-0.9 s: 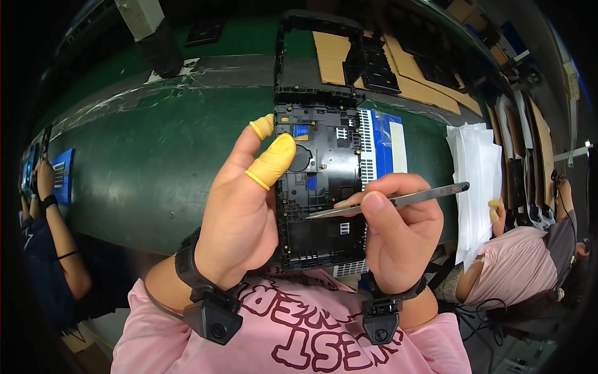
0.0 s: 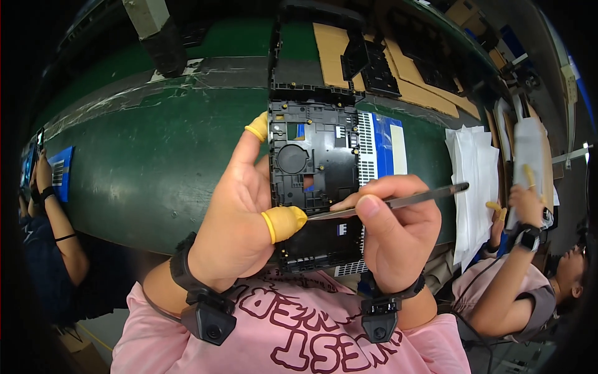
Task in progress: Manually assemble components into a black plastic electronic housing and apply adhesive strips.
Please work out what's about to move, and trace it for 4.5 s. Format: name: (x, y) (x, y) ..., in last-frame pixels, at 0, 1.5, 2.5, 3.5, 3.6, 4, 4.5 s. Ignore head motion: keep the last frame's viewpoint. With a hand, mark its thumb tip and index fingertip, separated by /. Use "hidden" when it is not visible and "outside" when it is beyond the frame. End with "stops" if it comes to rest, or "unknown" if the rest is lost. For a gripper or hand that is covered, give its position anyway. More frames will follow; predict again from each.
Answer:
black plastic housing: (315, 157) (328, 156) hidden hidden (312, 155) (316, 161) (280, 34)
metal tweezers: (392, 203) (397, 174) (398, 175) (395, 180) (395, 181) (398, 188) (449, 184)
left hand: (314, 217)/(288, 112) (294, 144)/(305, 110) unknown
right hand: (375, 199)/(379, 184) (384, 168)/(386, 150) (380, 168)/(385, 152) (372, 174)/(379, 157) (374, 176)/(378, 158) (371, 183)/(379, 167) (445, 174)/(441, 169)

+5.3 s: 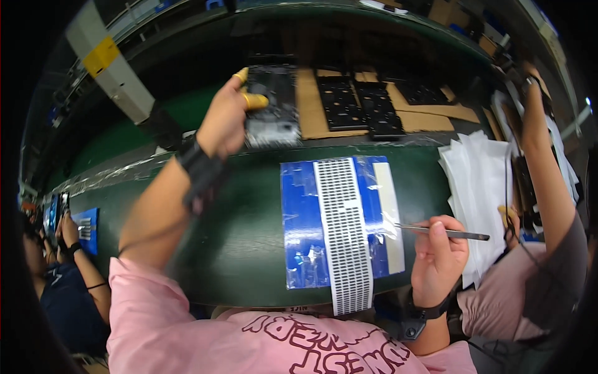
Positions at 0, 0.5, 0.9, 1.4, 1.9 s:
black plastic housing: (272, 98) (227, 90) stops
metal tweezers: (443, 232) (395, 194) (385, 187) (383, 187) (359, 259)
black plastic housing: (339, 96) (327, 96) (250, 155) (249, 224) (275, 236)
left hand: (267, 97)/(268, 72) (317, 88)/(303, 88) (222, 129)/(235, 124) (223, 221)/(229, 190) (262, 222)/(266, 177)
right hand: (438, 225)/(438, 220) (378, 190)/(373, 190) (370, 185)/(371, 183) (369, 185)/(369, 182) (346, 260)/(348, 241)

